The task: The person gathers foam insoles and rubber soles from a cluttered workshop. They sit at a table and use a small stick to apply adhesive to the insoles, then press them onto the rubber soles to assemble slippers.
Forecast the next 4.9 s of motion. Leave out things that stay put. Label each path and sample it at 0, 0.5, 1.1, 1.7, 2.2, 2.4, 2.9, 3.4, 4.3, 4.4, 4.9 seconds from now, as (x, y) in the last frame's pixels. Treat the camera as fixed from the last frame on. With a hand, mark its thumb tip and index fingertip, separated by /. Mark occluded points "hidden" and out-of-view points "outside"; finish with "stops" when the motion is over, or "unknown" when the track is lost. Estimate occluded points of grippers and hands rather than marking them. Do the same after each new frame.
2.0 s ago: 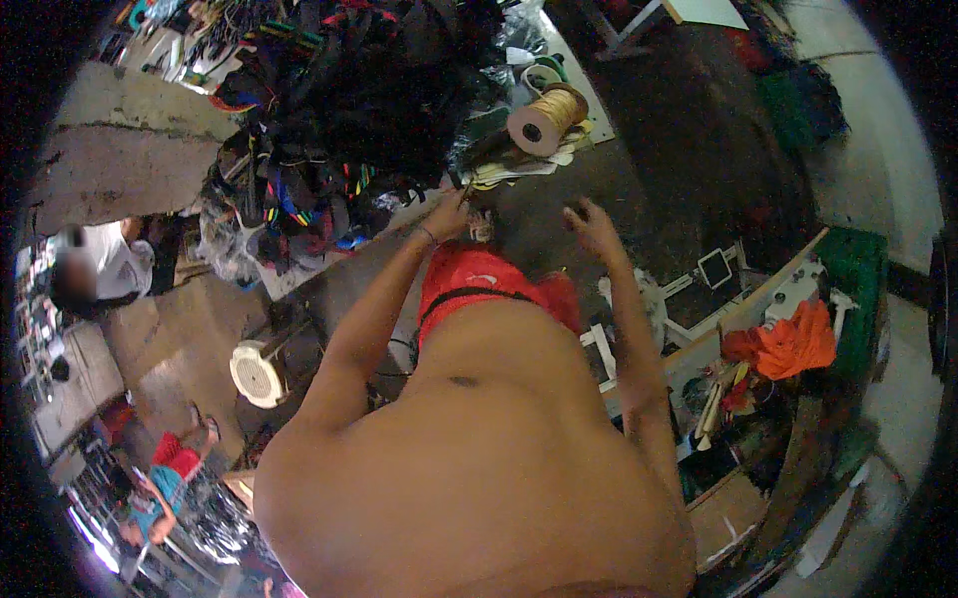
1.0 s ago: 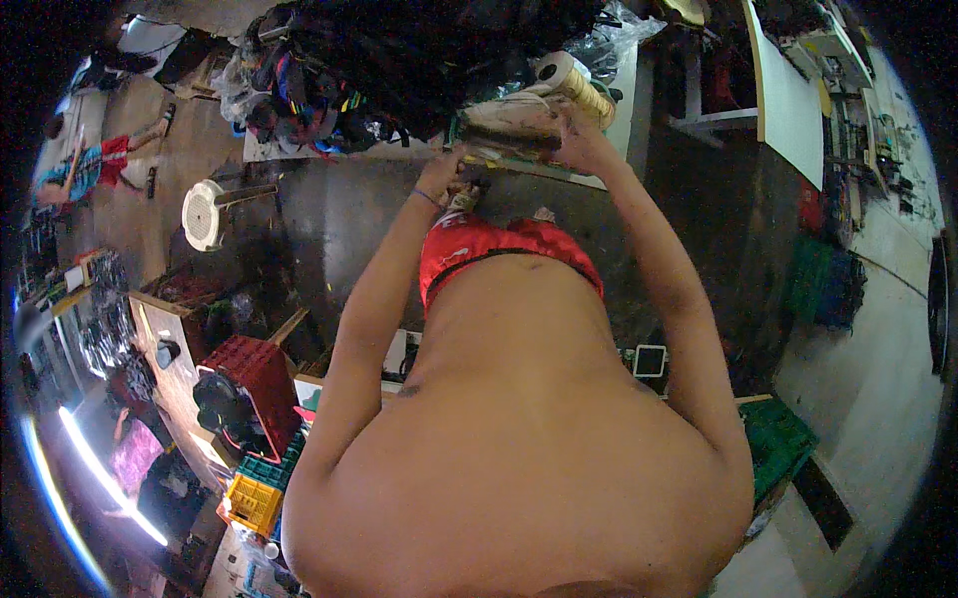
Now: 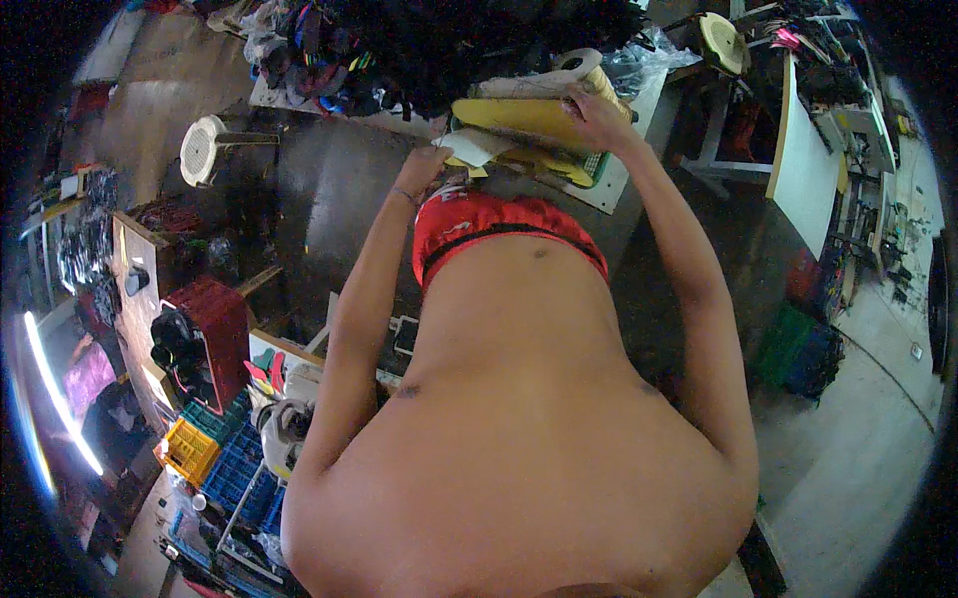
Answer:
stack of insole templates: (521, 127) (519, 130) (518, 129) (524, 129) (523, 124) (531, 118) stops
left hand: (449, 151)/(450, 160) (441, 142)/(444, 157) (447, 137)/(449, 150) (469, 107)/(479, 112) (521, 172)/(522, 158) (526, 159)/(529, 148) (528, 134)/(537, 118) (524, 120)/(531, 114) (519, 148)/(522, 130) (514, 155)/(513, 140) (511, 154)/(513, 142)
right hand: (559, 110)/(564, 97) (560, 166)/(553, 142) (574, 158)/(555, 125) (564, 141)/(556, 112) (553, 125)/(551, 98) (563, 135)/(555, 107) (578, 145)/(575, 131) (578, 135)/(566, 113) (572, 119)/(567, 95) (567, 118)/(565, 91) (569, 127)/(565, 101)

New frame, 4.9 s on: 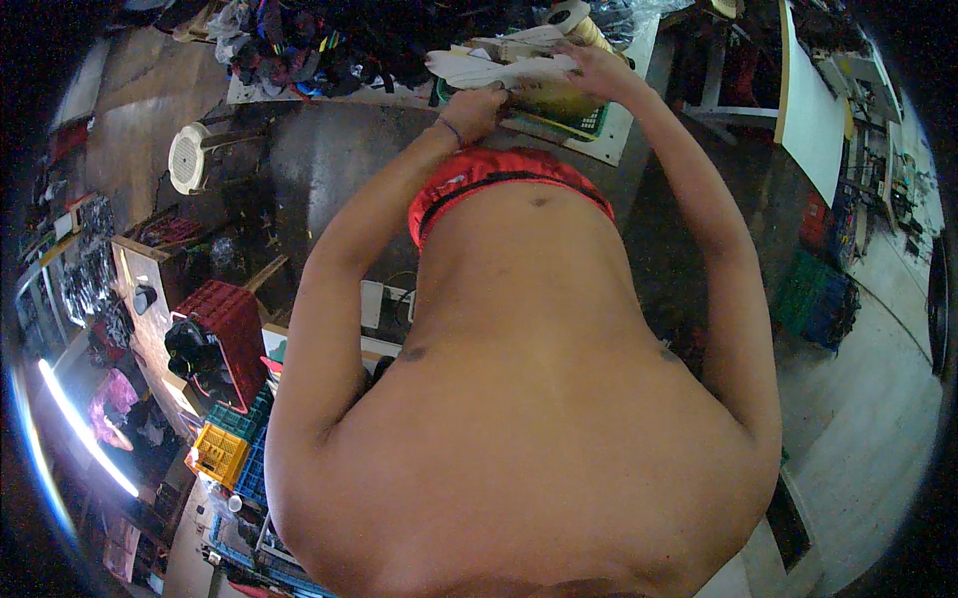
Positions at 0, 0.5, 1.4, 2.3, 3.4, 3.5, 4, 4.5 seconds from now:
stack of insole templates: (524, 75) (521, 80) (515, 88) (510, 94) (524, 84) (526, 80) (534, 91) (531, 80)
left hand: (505, 112)/(505, 100) (480, 82)/(493, 62) (495, 119)/(492, 108) (483, 141)/(489, 127) (491, 95)/(477, 92) (491, 95)/(479, 89) (494, 98)/(491, 90) (508, 84)/(499, 71)
right hand: (562, 79)/(556, 53) (565, 93)/(556, 72) (568, 94)/(556, 80) (570, 146)/(562, 137) (573, 90)/(578, 73) (569, 83)/(578, 70) (565, 82)/(568, 61) (565, 72)/(565, 61)

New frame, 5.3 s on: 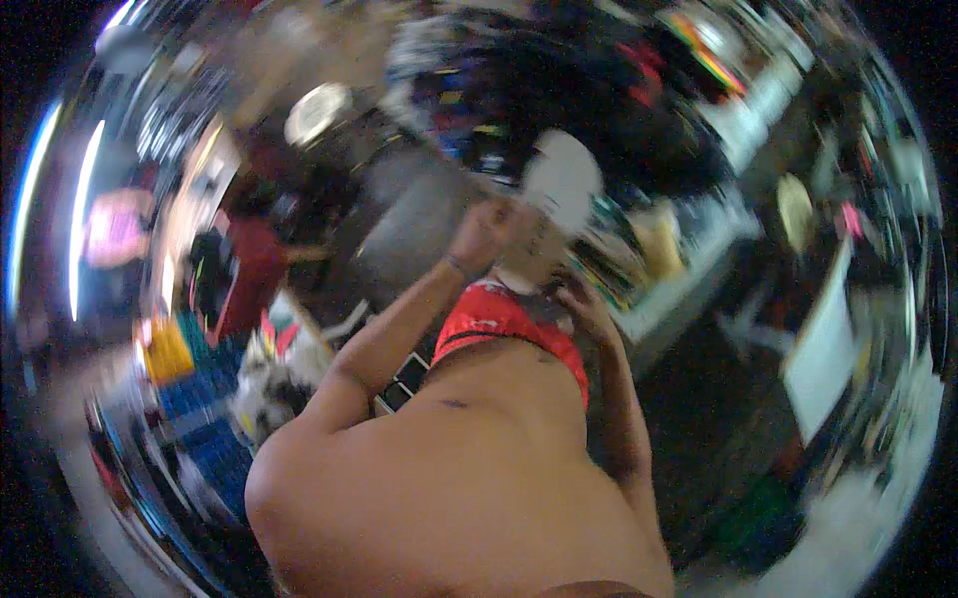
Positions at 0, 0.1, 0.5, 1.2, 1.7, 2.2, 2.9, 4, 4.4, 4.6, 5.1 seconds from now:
white and yellow insole template: (546, 209) (540, 224) (423, 175) (290, 109) (245, 112) (225, 197) (232, 195) (227, 208) (220, 236) (205, 223) (208, 182)
small thin stick: hidden hidden (393, 202) (286, 145) (256, 104) (262, 100) (245, 124) (231, 162) (228, 164) (223, 161) hidden
left hand: (522, 218)/(521, 218) (517, 234)/(513, 234) (394, 207)/(403, 208) (288, 135)/(293, 135) (243, 135)/(249, 136) (233, 199)/(239, 197) (239, 192)/(246, 193) (230, 200)/(237, 200) (229, 221)/(235, 227) (215, 215)/(221, 215) (218, 179)/(219, 172)
right hand: (558, 289)/(553, 278) (560, 268)/(555, 259) (441, 182)/(451, 172) (296, 108)/(301, 113) (255, 101)/(258, 106) (259, 99)/(263, 102) (243, 127)/(248, 127) (233, 161)/(231, 163) (229, 164)/(227, 165) (221, 164)/(221, 166) (215, 157)/(219, 165)

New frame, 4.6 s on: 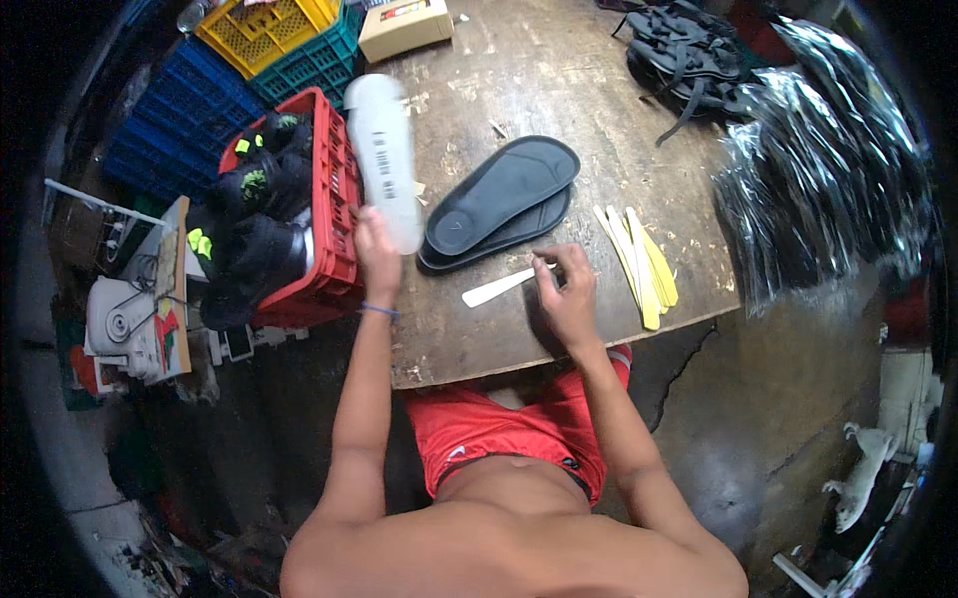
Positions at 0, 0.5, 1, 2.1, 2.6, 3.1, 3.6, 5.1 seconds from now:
white and yellow insole template: (385, 161) (478, 210) (527, 253) (539, 404) (567, 419) (572, 423) (553, 437) (533, 419)
black rubber sole: (501, 191) (568, 212) (536, 321) (567, 435) (539, 413) (551, 407) (548, 403) (531, 403)
small thin stick: (545, 268) hidden hidden hidden hidden hidden (511, 411) hidden
left hand: (369, 212)/(390, 213) (454, 257)/(490, 261) (500, 290)/(548, 291) (482, 417)/(489, 424) (505, 445)/(496, 434) (504, 450)/(492, 437) (541, 429)/(509, 420) (458, 366)/(471, 358)
right hand: (534, 262)/(538, 253) (589, 240)/(571, 230) (537, 373)/(515, 356) (622, 378)/(611, 353) (614, 388)/(627, 355) (623, 396)/(636, 364) (586, 432)/(601, 398) (613, 431)/(636, 404)

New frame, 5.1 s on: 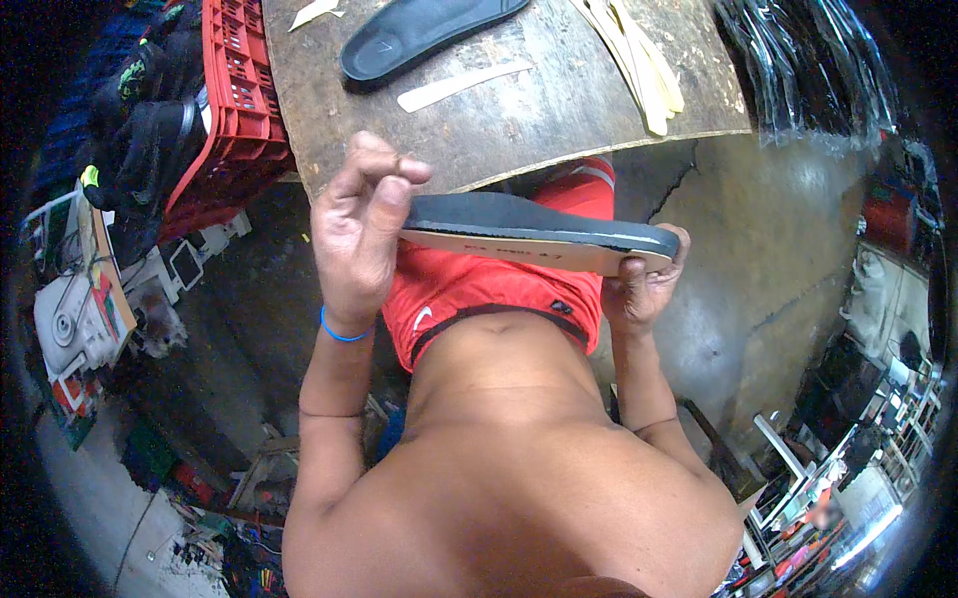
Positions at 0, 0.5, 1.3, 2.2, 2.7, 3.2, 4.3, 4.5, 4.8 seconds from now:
white and yellow insole template: (524, 251) (595, 257) (605, 261) (608, 260) (582, 238) (530, 291) (552, 260) stops
black rubber sole: (524, 220) (581, 226) (589, 236) (590, 236) (563, 200) (526, 352) (562, 282) stops
small thin stick: hidden (523, 236) (556, 244) (560, 237) (571, 145) (521, 223) (496, 314) stops
left hand: (399, 181)/(418, 169) (531, 259)/(554, 229) (571, 253)/(574, 234) (587, 240)/(583, 228) (562, 233)/(578, 172) (564, 260)/(559, 250) (567, 327)/(558, 302) stops
right hand: (630, 264)/(650, 230) (620, 271)/(650, 233) (610, 278)/(641, 241) (615, 276)/(645, 239) (631, 242)/(652, 205) (581, 297)/(583, 292) (577, 298)/(579, 261) stops

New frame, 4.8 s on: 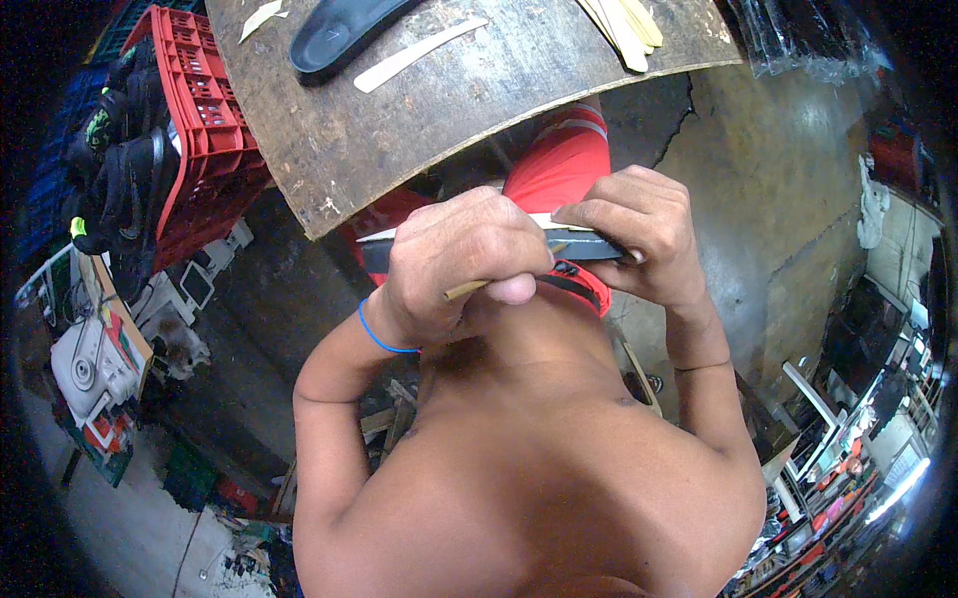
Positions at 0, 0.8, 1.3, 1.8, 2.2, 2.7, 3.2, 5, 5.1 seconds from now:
white and yellow insole template: (542, 220) (561, 183) (515, 169) (584, 201) (547, 221) (549, 248) (530, 242) (515, 265) (519, 254)
black rubber sole: (557, 244) (553, 204) (340, 15) (276, 14) stops
black rubber sole: (349, 24) (349, 24) (349, 24) outside (500, 145) (500, 217) (578, 273) (515, 220) (518, 204)
small thin stick: (474, 284) (524, 147) hidden hidden hidden (486, 187) hidden (366, 183) (366, 183)
left hand: (555, 295)/(544, 267) (528, 250)/(534, 196) (289, 24)/(283, 17) (403, 28)/outside (424, 168)/(461, 147) (504, 275)/(499, 222) (474, 259)/(479, 218) (396, 193)/(373, 103) (359, 170)/(347, 98)
right hand: (576, 258)/(569, 217) (575, 216)/(597, 196) (599, 175)/(590, 158) (664, 186)/(670, 173) (658, 155)/(650, 137) (593, 168)/(611, 147) (601, 191)/(604, 130) (623, 269)/(624, 234) (626, 262)/(631, 229)

